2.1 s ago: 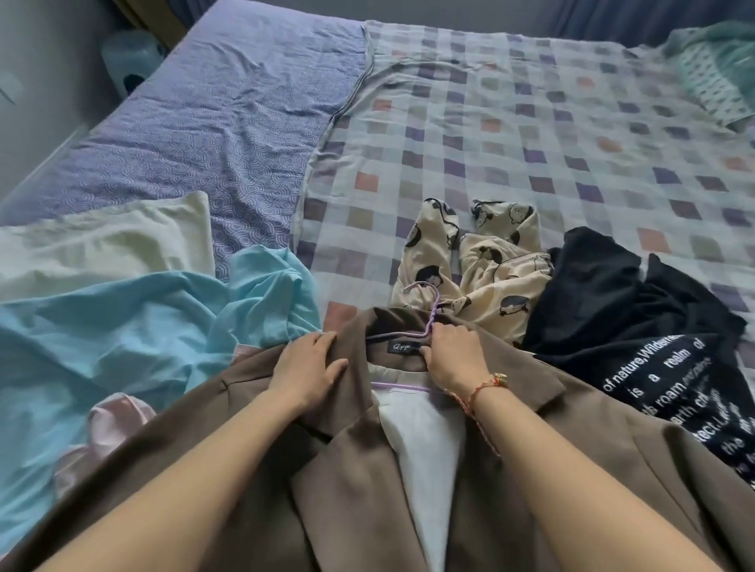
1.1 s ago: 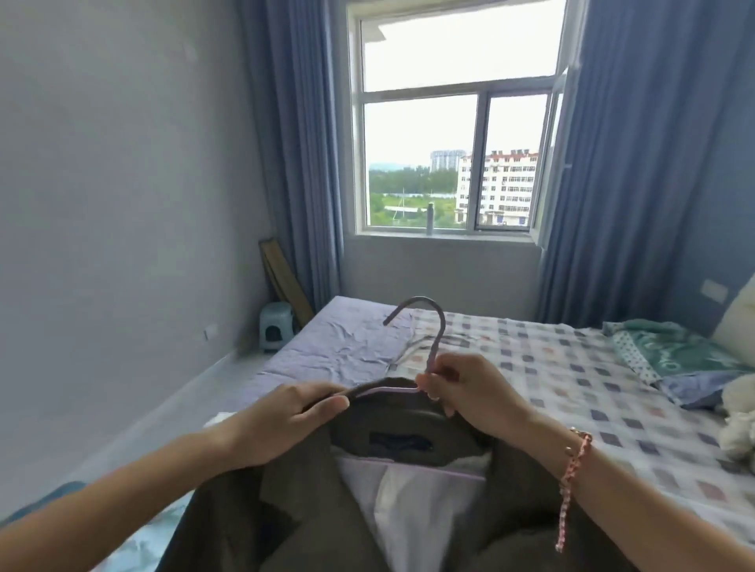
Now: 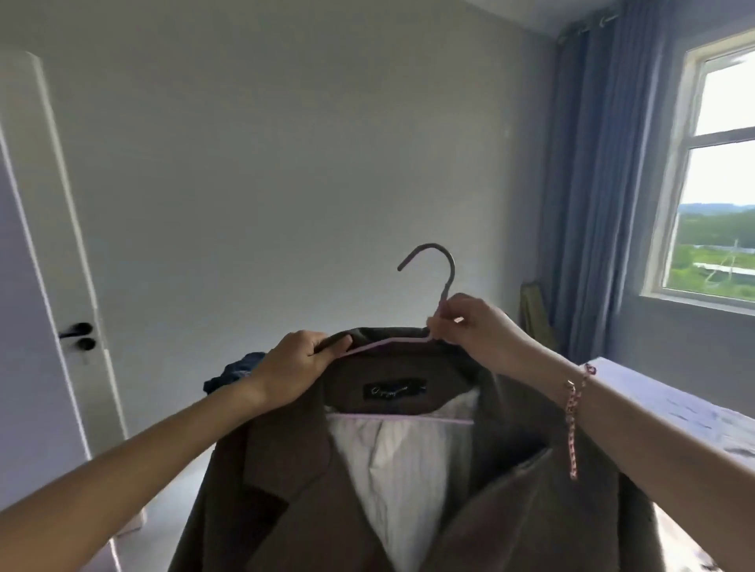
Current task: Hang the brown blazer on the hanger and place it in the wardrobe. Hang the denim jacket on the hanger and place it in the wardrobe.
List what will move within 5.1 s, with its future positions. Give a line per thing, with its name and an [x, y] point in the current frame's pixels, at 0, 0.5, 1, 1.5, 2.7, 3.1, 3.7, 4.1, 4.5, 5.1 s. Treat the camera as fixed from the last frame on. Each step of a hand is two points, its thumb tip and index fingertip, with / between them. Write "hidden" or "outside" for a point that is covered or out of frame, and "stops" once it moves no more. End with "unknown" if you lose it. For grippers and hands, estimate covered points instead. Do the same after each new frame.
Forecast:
brown blazer: [413, 484] outside hidden hidden hidden hidden hidden hidden hidden hidden
pink wire hanger: [427, 341] [64, 486] hidden hidden hidden hidden hidden hidden hidden hidden
purple wire hanger: hidden hidden hidden hidden hidden hidden hidden hidden outside [399, 542]
left hand: [351, 336]/[326, 371] outside unknown
right hand: [421, 317]/[426, 334] [63, 428]/[88, 448] unknown

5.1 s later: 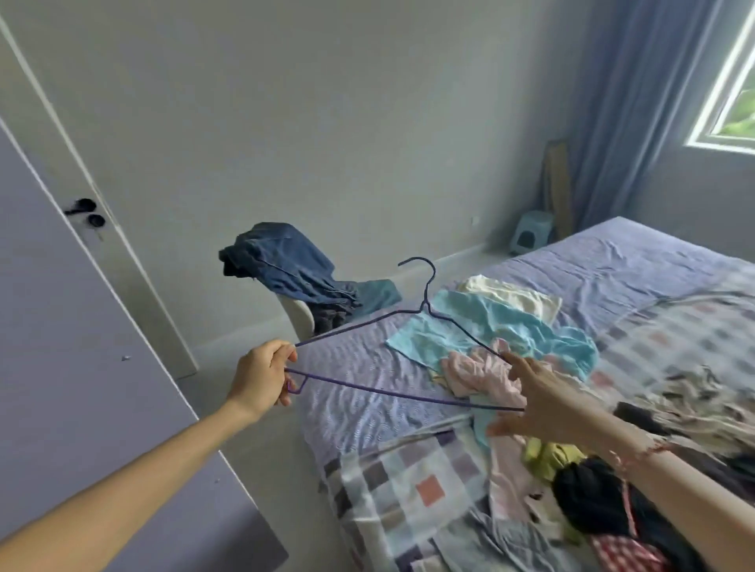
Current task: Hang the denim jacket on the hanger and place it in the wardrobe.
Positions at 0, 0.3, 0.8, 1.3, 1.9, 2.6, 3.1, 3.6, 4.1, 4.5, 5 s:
purple wire hanger: [419, 348] [499, 383] [477, 337] [426, 342] stops
blue denim jacket: [287, 265] [287, 265] [287, 265] [287, 265] [296, 261] [301, 236] [359, 235] [471, 236] [565, 311] [657, 370] [722, 382]
left hand: [288, 347]/[298, 365] [386, 364]/[387, 365] [384, 339]/[382, 337] [302, 282]/[298, 286] [272, 262]/[259, 276] [340, 248]/[343, 254] [338, 234]/[310, 228] [379, 136]/[369, 144] [580, 158]/[582, 163] [607, 208]/[603, 202] [564, 198]/[537, 201]
right hand: [483, 431]/[497, 352] [572, 447]/[583, 407] [503, 373]/[524, 354] [398, 306]/[411, 301] [332, 270]/[330, 269] [334, 240]/[336, 232] [356, 166]/[354, 167] [538, 125]/[552, 127] [677, 248]/[684, 245] outside outside

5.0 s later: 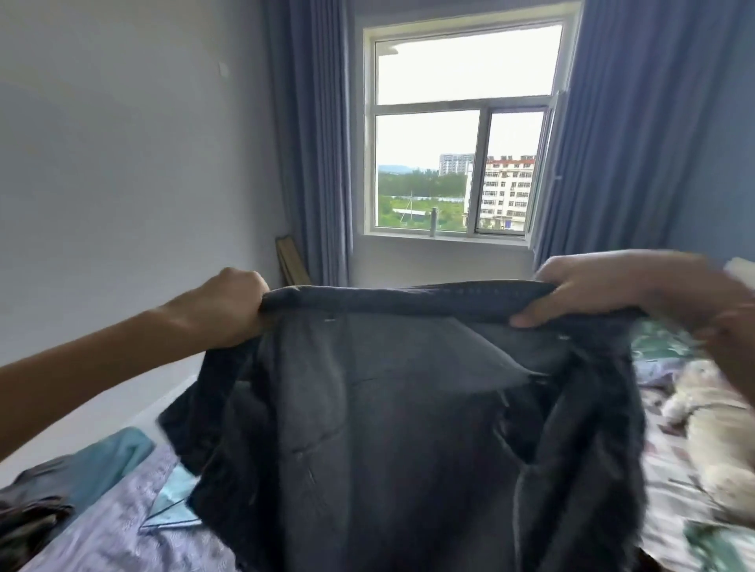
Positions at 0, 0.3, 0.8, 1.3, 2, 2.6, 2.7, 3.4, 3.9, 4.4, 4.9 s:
purple wire hanger: [171, 514] [171, 514] [171, 514] [231, 470] [287, 396] [423, 416] [428, 417] [395, 411] [388, 380] [378, 392] [376, 391]
blue denim jacket: [419, 430] [410, 453] [402, 473] [328, 401] [328, 401] [409, 476] [413, 478] [386, 403] [374, 402] [381, 422] [385, 443]

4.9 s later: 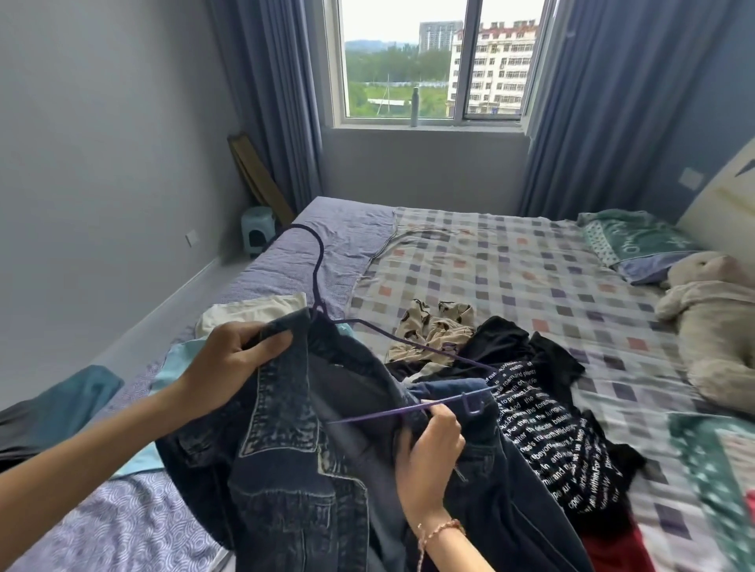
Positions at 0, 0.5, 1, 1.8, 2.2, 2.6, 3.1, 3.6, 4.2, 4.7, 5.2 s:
purple wire hanger: [342, 360] [359, 359] [382, 267] [307, 54] outside outside hidden hidden hidden hidden hidden
blue denim jacket: [354, 466] [378, 464] [392, 440] [299, 334] [96, 421] outside hidden hidden hidden hidden hidden
left hand: [290, 337]/[284, 350] [323, 325]/[290, 345] [360, 292]/[326, 326] outside outside unknown
right hand: [410, 410]/[418, 399] [473, 337]/[475, 339] [410, 305]/[420, 307] [348, 80]/[393, 87] [17, 239]/[13, 207] outside/[33, 261] unknown

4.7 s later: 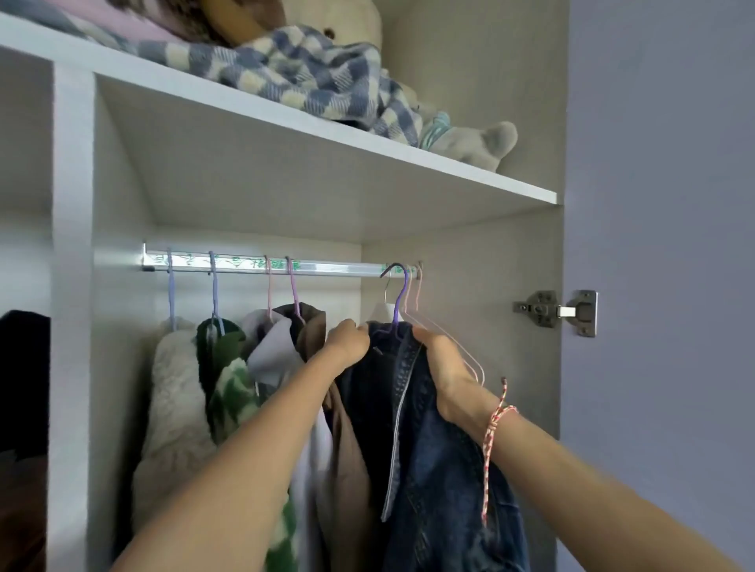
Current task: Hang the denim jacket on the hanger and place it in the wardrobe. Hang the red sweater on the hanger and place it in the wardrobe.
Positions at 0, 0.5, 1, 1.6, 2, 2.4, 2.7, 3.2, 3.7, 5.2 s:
purple wire hanger: [395, 330] [328, 270] [322, 301] [322, 301] [322, 301] hidden hidden hidden hidden hidden
blue denim jacket: [425, 454] [355, 339] [387, 398] [387, 398] [387, 398] [387, 398] hidden hidden hidden hidden
white plastic hanger: [383, 313] [383, 313] [383, 313] [384, 301] [426, 335] [687, 493] hidden hidden hidden hidden
left hand: [355, 320]/[353, 329] [327, 285]/[336, 283] [362, 307]/[360, 302] [375, 335]/[369, 327] [409, 353]/[400, 304] [601, 499]/[568, 483] outside unknown
right hand: [405, 330]/[389, 337] [333, 289]/[328, 293] [364, 330]/[360, 338] [407, 344]/[415, 338] [464, 395]/[471, 385] outside unknown

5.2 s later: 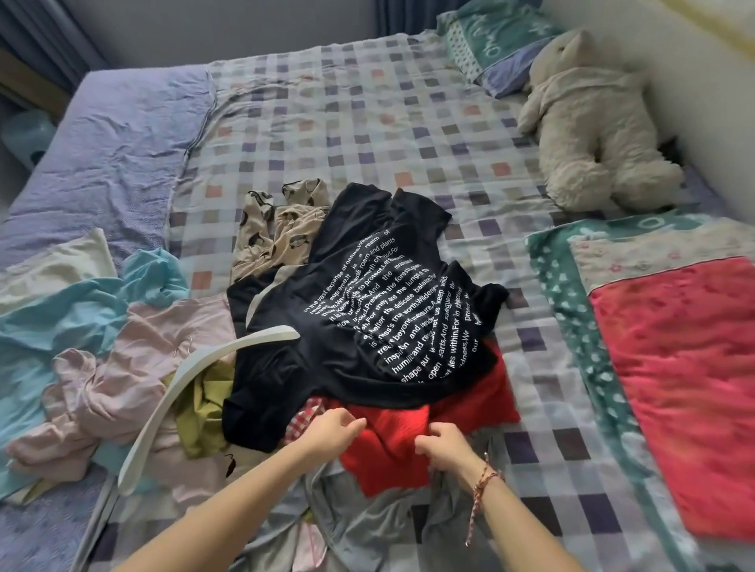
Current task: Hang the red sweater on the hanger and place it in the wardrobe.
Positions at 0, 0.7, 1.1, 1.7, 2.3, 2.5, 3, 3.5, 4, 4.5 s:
red sweater: [407, 430] [371, 495] [315, 484] [264, 457] [186, 566] outside outside outside outside [180, 542]
black shirt with white text: [377, 324] [382, 313] [438, 257] [472, 300] stops
left hand: [373, 416]/[363, 430] [327, 509]/[331, 495] [206, 538]/[218, 521] [112, 463]/[128, 463] [203, 430]/[217, 417] [38, 406]/[37, 404] outside outside outside [114, 488]/[104, 513]
right hand: [417, 452]/[417, 452] [392, 395]/[404, 351] [521, 211]/[532, 198] [326, 443]/[316, 453] [210, 318]/[198, 344] [200, 330]/[248, 286] [168, 332]/[154, 283] [429, 462]/[388, 474] [135, 305]/[62, 364] [239, 416]/[221, 419]

